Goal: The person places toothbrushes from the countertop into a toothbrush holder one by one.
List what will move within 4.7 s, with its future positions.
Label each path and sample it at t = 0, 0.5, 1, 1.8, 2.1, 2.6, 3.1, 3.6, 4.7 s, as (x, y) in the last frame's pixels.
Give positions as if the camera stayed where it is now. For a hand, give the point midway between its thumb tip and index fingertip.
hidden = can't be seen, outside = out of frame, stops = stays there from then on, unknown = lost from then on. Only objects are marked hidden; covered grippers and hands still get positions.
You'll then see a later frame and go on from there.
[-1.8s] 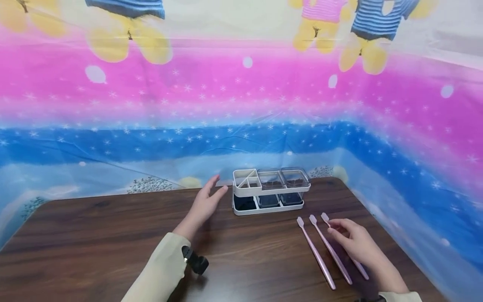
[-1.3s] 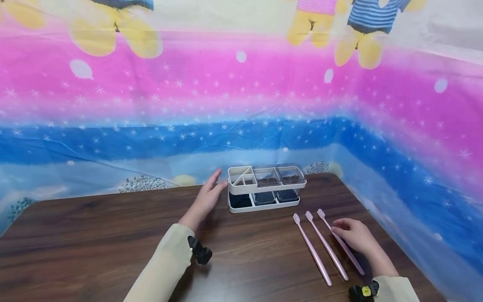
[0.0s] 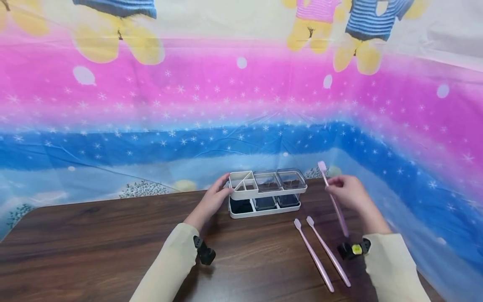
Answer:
pink toothbrush: (334, 200) (287, 150) (257, 160) (248, 181) stops
right hand: (318, 185) (280, 141) (254, 151) (242, 172) (241, 175) (240, 175) (257, 168) (308, 176) (312, 235)

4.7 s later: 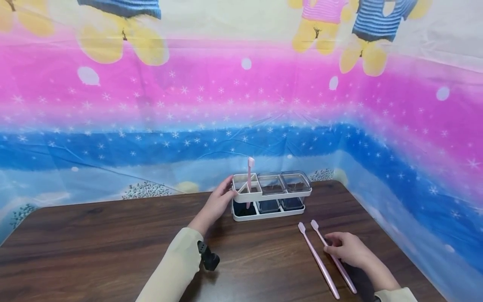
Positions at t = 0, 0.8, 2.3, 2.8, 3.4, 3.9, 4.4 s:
pink toothbrush: (334, 256) (337, 253) (273, 157) (263, 166) (257, 181) stops
right hand: (316, 238) (317, 236) (269, 148) (258, 158) (252, 173) stops

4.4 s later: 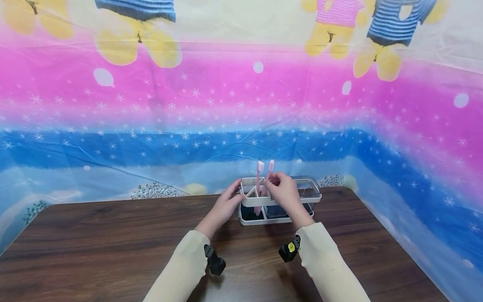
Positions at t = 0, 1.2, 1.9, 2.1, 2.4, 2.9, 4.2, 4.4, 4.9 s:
pink toothbrush: (328, 270) (328, 270) (328, 270) (328, 269) (329, 270) (331, 259) (283, 166) (277, 170) (268, 182)
right hand: (260, 178) (328, 211) (312, 248) (311, 249) (312, 252) (313, 240) (278, 156) (273, 159) (262, 171)

